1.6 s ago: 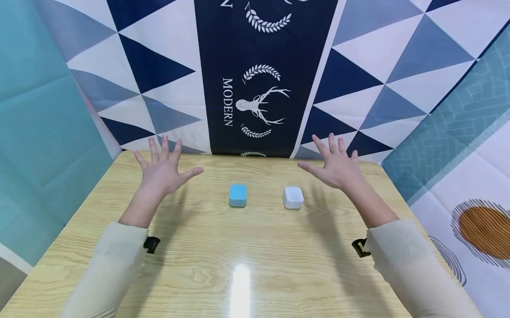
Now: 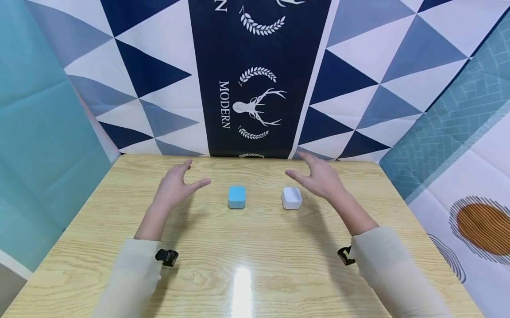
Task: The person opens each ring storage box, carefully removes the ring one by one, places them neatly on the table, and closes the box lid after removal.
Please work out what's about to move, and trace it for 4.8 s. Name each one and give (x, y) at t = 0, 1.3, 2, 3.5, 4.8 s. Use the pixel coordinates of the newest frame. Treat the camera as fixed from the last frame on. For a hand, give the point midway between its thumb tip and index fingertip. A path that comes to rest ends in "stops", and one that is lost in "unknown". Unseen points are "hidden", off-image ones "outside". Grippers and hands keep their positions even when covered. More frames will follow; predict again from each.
left hand: (208, 169) (220, 185) (227, 190) (237, 198) (241, 200)
right hand: (301, 161) (284, 178) (276, 184) (257, 194) (248, 196)

